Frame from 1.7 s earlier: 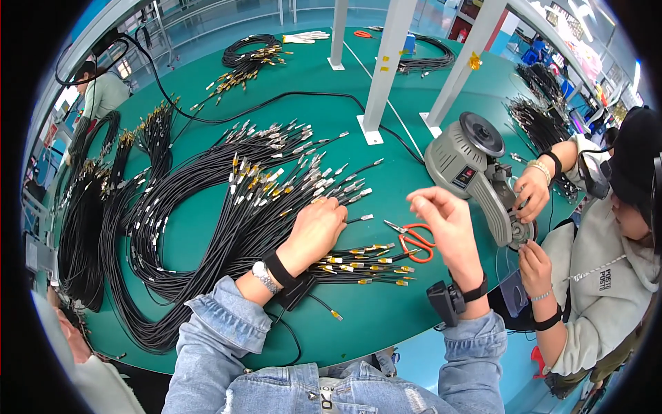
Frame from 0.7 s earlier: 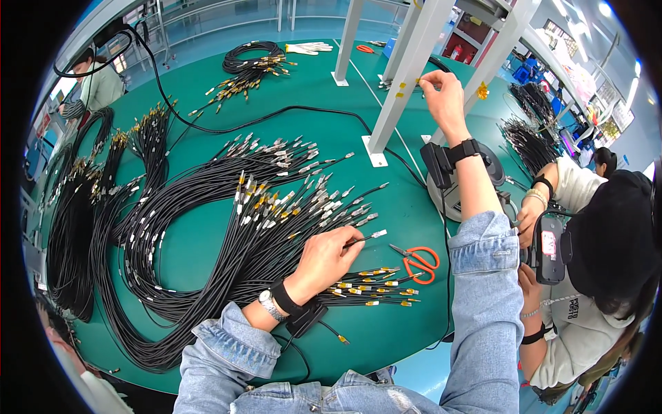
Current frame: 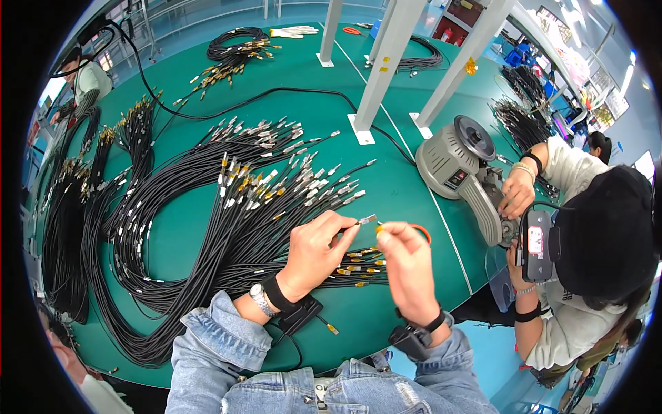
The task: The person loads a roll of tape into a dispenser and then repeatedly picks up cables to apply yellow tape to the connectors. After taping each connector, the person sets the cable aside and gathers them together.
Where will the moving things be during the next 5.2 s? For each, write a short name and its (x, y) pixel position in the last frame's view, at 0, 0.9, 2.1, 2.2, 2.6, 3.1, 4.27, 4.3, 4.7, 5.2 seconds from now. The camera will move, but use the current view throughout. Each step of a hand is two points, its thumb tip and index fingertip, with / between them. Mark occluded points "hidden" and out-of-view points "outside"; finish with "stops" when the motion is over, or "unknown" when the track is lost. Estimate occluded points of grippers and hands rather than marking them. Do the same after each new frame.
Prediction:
black cable with metal connector: (356, 224) (357, 238) (358, 240) (358, 239) (357, 237) (356, 243) (348, 246) stops
small piece of yellow tape: (379, 228) (379, 233) (377, 234) (378, 233) (377, 230) (376, 235) (376, 244) (376, 244) (372, 247) (383, 251)
left hand: (354, 230)/(350, 225) (353, 242)/(353, 234) (352, 245)/(361, 229) (354, 244)/(360, 229) (355, 244)/(356, 232) (355, 245)/(353, 243) (346, 249)/(343, 261) (345, 248)/(343, 259) (339, 249)/(335, 256) (347, 263)/(349, 245)
right hand: (381, 235)/(380, 227) (368, 244)/(370, 241) stops

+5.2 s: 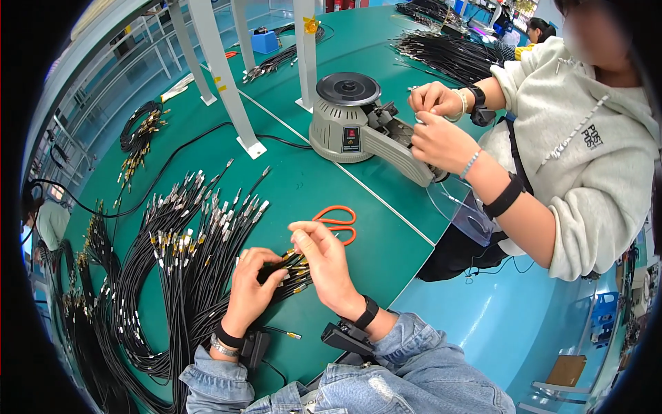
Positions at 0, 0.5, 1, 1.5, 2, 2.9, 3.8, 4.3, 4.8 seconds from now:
black cable with metal connector: (275, 263) (308, 253) hidden hidden hidden hidden hidden hidden hidden
left hand: (285, 274)/(276, 257) (312, 263)/(305, 240) (397, 149)/(393, 155) (401, 154)/(394, 161) (379, 272)/(371, 247) (346, 329)/(350, 291) (349, 328)/(354, 287) (355, 322)/(365, 277) (362, 315)/(366, 276)
right hand: (299, 234)/(289, 229) (387, 250)/(385, 252) (377, 266)/(382, 263) (375, 271)/(380, 268) (371, 276)/(374, 271) (417, 154)/(421, 154) (407, 161)/(405, 162) (377, 250)/(371, 239) (383, 270)/(379, 258)

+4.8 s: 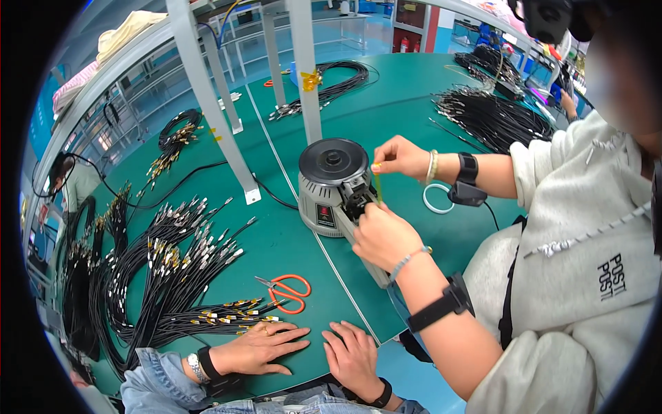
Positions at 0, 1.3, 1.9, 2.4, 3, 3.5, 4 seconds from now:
left hand: (291, 374)/(308, 344) (294, 377)/(305, 347) (296, 376)/(307, 345) (283, 376)/(295, 353) (242, 378)/(248, 356) (215, 376)/(215, 354) (206, 371)/(204, 351)
right hand: (328, 345)/(326, 334) (323, 348)/(323, 336) (325, 346)/(324, 335) (329, 344)/(329, 334) (335, 339)/(335, 332) (342, 339)/(341, 333) (348, 339)/(346, 333)

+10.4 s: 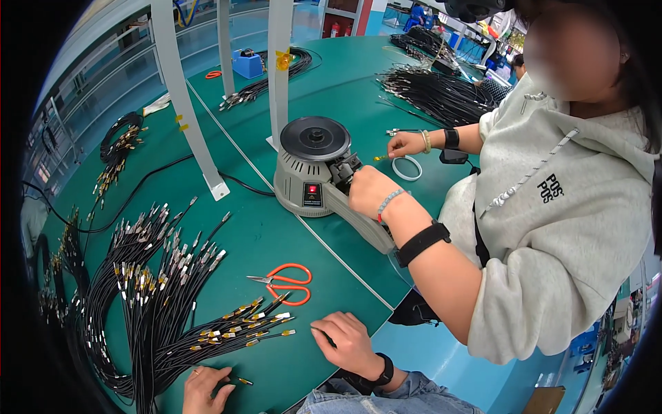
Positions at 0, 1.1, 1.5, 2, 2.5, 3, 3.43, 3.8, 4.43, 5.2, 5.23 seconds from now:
black cable with metal connector: hidden hidden (189, 318) (197, 312) (206, 280) (198, 277) (163, 278) (172, 315) (177, 297) (188, 321) (189, 321)
small piece of yellow tape: (179, 118) (179, 118) (179, 118) (179, 118) (179, 118) (189, 116) (148, 230) (175, 329) (181, 342) hidden hidden
left hand: (231, 389)/(227, 374) (210, 361)/(205, 342) (189, 332)/(182, 316) (191, 306)/(184, 305) (198, 309)/(191, 303) (192, 305)/(189, 301) (170, 303)/(172, 311) (169, 308)/(179, 321) (175, 311)/(186, 324) (189, 329)/(196, 321) (190, 329)/(197, 321)
right hand: (315, 330)/(318, 326) (311, 328)/(310, 323) (260, 329)/(256, 322) (222, 227)/(226, 225) (204, 118)/(212, 114) (203, 110)/(210, 109) (177, 215)/(180, 214) (205, 318)/(196, 319) (218, 332)/(200, 331) (220, 330)/(189, 330) (220, 330)/(189, 329)

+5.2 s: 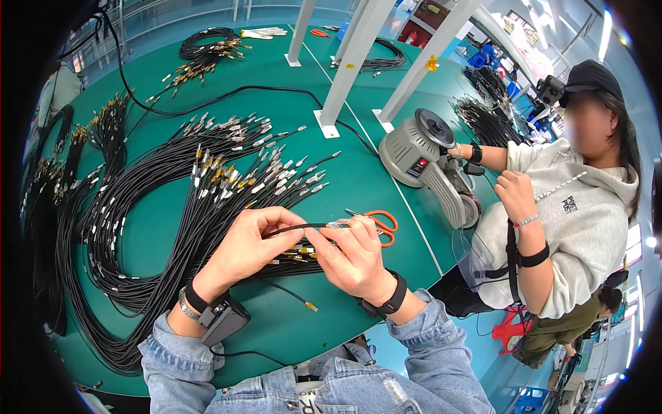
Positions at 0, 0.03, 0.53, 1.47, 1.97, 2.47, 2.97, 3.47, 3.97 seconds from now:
black cable with metal connector: (300, 226) (300, 226) (304, 217) (309, 225) (308, 231) (308, 226) (308, 222) (304, 222) (283, 239)
small piece of yellow tape: hidden hidden hidden (316, 239) (310, 244) (311, 241) (317, 237) (328, 235) (334, 237)
left hand: (301, 233)/(304, 229) (300, 233)/(304, 229) (300, 227)/(302, 231) (308, 234)/(313, 228) (308, 243)/(301, 245) unknown
right hand: (326, 244)/(308, 232) (325, 244)/(308, 232) (325, 247)/(305, 232) (327, 245)/(331, 210) (318, 253)/(315, 223) (320, 252)/(316, 224) (327, 246)/(325, 230) (334, 244)/(336, 231) (342, 245)/(347, 232)

